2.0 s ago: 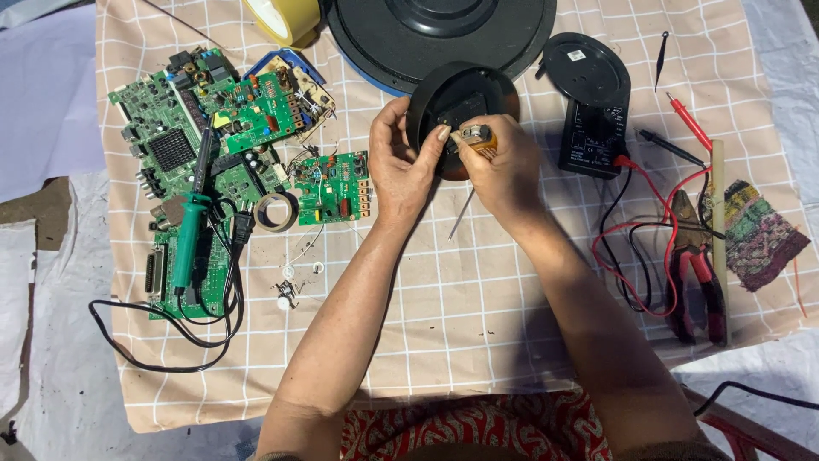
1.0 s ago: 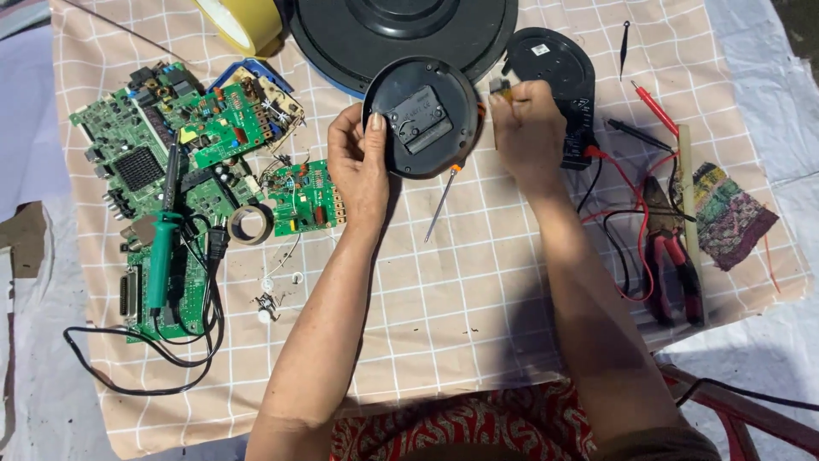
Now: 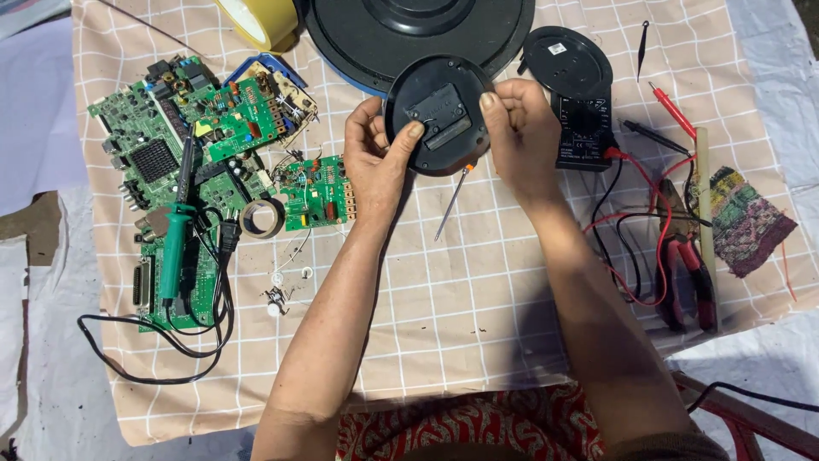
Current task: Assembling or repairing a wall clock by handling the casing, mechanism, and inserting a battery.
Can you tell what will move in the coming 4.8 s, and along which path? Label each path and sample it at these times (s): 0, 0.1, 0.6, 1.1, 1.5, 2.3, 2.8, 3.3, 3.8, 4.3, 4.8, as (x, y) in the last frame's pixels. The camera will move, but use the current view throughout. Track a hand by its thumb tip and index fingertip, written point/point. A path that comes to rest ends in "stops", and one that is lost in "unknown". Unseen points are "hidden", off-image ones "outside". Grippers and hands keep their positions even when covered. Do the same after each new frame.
left hand: (413, 128)/(379, 100) (416, 128)/(380, 100) (413, 126)/(383, 105) (408, 125)/(382, 104) (411, 125)/(384, 104) (418, 127)/(386, 108) (420, 124)/(385, 104) (427, 127)/(385, 105) stops
right hand: (489, 98)/(492, 99) (488, 98)/(491, 99) (488, 104)/(491, 99) (487, 105)/(490, 100) (488, 106)/(489, 102) (470, 134)/(444, 108) (464, 140)/(436, 119) (463, 138)/(439, 138) stops

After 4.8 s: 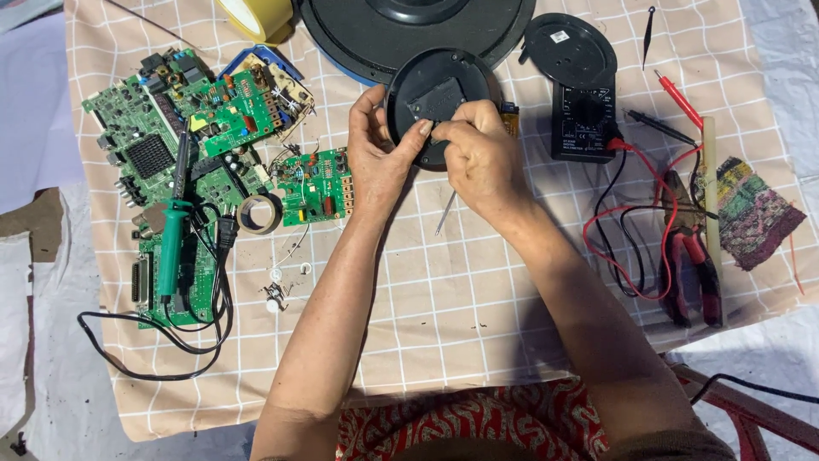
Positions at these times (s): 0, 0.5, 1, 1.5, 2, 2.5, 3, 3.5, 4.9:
right hand: (455, 134)/(436, 134) (452, 125)/(449, 117) (435, 134)/(438, 128) (441, 133)/(432, 127) (449, 122)/(439, 121) (440, 135)/(433, 140) (445, 133)/(438, 129) (459, 131)/(448, 123) (457, 147)/(442, 136)

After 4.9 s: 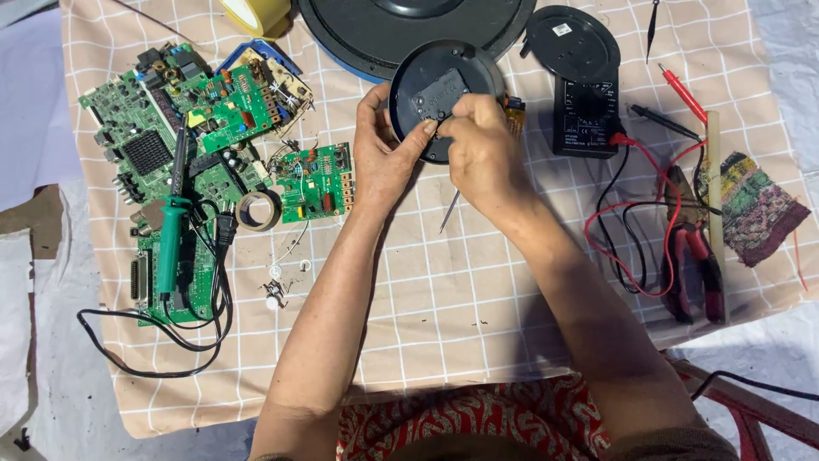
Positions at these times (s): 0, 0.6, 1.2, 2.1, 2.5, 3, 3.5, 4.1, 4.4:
small round black clock casing: (447, 100) (447, 104) (447, 104) (424, 93) (437, 92) (417, 97) (378, 158) (424, 169) (424, 169)
orange and black screwdriver: (457, 196) (457, 196) (457, 196) (457, 196) (457, 196) (457, 196) (513, 113) outside outside
left hand: (431, 125)/(390, 88) (434, 125)/(387, 89) (433, 125)/(383, 86) (416, 115)/(372, 79) (424, 112)/(379, 76) (403, 115)/(379, 112) (362, 178)/(328, 158) (374, 124)/(344, 98) outside
right hand: (458, 143)/(443, 132) (484, 109)/(469, 103) (530, 73)/(528, 67) (512, 58)/(515, 75) (530, 170)/(533, 162) (487, 186)/(488, 179) (451, 176)/(452, 162) outside outside

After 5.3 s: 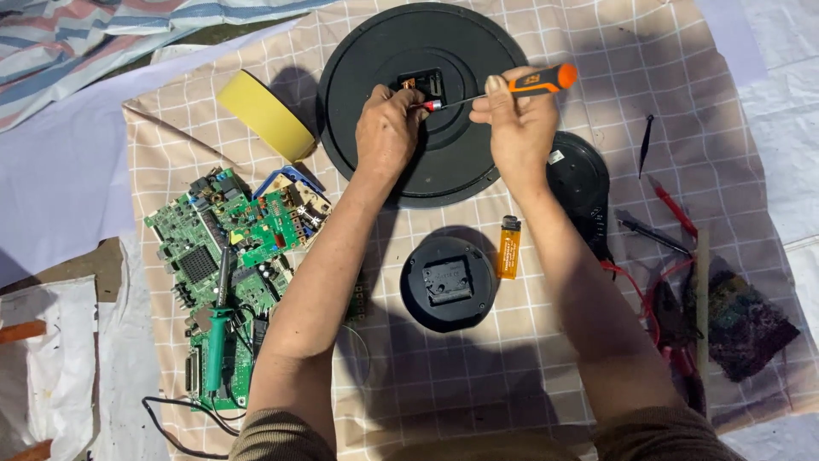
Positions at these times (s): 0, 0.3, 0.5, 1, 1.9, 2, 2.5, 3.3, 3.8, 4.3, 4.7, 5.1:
orange and black screwdriver: (507, 88) (523, 85) (525, 87) (521, 86) (537, 242) (533, 271) (532, 322) stops
red AA battery: (426, 106) (430, 101) (432, 100) (407, 133) (349, 208) (351, 248) (435, 339) (493, 337) (490, 313) (500, 313) (498, 322) (501, 333)
left hand: (421, 111)/(419, 97) (431, 111)/(430, 95) (434, 108)/(431, 91) (431, 96)/(434, 98) (330, 198)/(333, 202) (336, 235)/(339, 235) (418, 339)/(417, 328) (434, 285)/(434, 284) (434, 298)/(434, 295) (430, 299)/(434, 296) stops
right hand: (494, 81)/(501, 82) (516, 71)/(509, 81) (517, 72)/(513, 79) (510, 74)/(503, 78) (508, 227)/(526, 232) (512, 265)/(536, 268) (468, 372)/(466, 341) (499, 355)/(498, 336) (494, 333)/(497, 314) (495, 333)/(501, 311) (503, 326)/(506, 321) (503, 336)/(500, 329)

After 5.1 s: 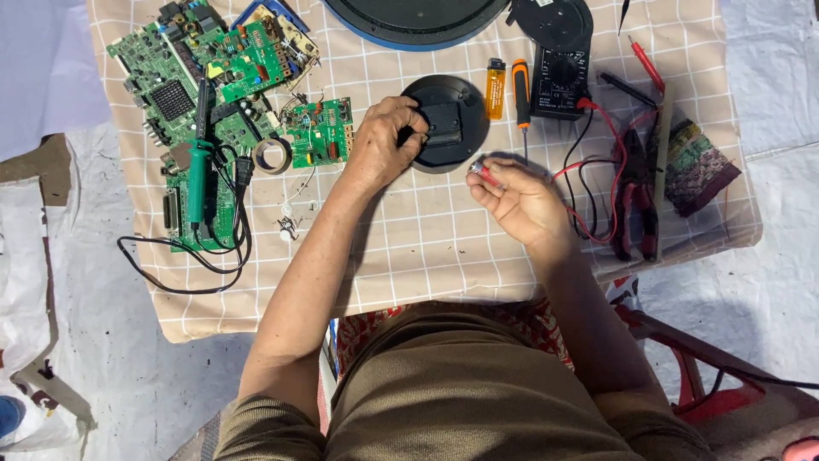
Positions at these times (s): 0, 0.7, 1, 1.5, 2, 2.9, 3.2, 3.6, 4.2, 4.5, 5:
small round black clock casing: (442, 123) (440, 124) (440, 124) (441, 123) (441, 122) (441, 125) (442, 126) (443, 127) (441, 127) (434, 143) (429, 143)
red AA battery: (488, 175) (479, 172) (494, 163) (467, 129) (443, 140) (439, 142) (439, 143) (441, 143) (441, 143) (440, 159) (437, 156)
left hand: (418, 137)/(426, 130) (419, 137)/(424, 129) (420, 138)/(424, 130) (419, 138)/(425, 130) (419, 138)/(425, 130) (420, 135)/(426, 129) (409, 127)/(427, 121) (408, 124)/(406, 110) (395, 130)/(394, 129) (371, 128)/(404, 116) (396, 145)/(401, 114)
right hand: (492, 167)/(490, 160) (487, 171)/(480, 136) (497, 159)/(485, 132) (477, 134)/(483, 123) (451, 138)/(452, 125) (445, 142)/(448, 136) (444, 143)/(447, 139) (452, 139)/(449, 137) (457, 171)/(463, 157) (458, 185)/(463, 170) (433, 195)/(431, 168)

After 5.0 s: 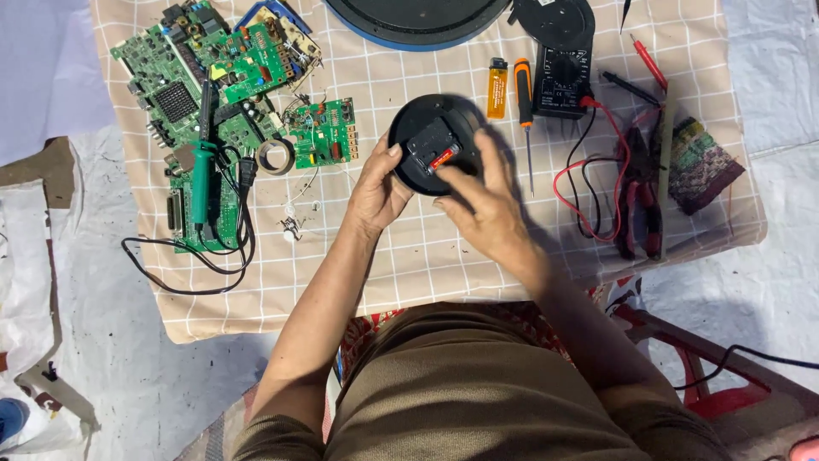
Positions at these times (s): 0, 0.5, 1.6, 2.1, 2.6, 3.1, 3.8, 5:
small round black clock casing: (435, 145) (439, 146) (440, 142) (441, 142) (440, 141) (440, 139) (443, 119) (441, 113)
red AA battery: (443, 158) (446, 161) (446, 158) (444, 157) (443, 156) (444, 153) (443, 134) (445, 130)
left hand: (402, 147)/(406, 116) (407, 152)/(406, 120) (425, 155)/(393, 120) (428, 159)/(393, 122) (430, 159)/(392, 121) (426, 154)/(391, 119) (436, 151)/(394, 97) (406, 125)/(402, 100)
right hand: (439, 197)/(437, 170) (431, 203)/(427, 177) (438, 195)/(433, 169) (440, 194)/(450, 159) (444, 194)/(448, 158) (452, 190)/(460, 154) (471, 156)/(483, 130) (436, 129)/(440, 98)

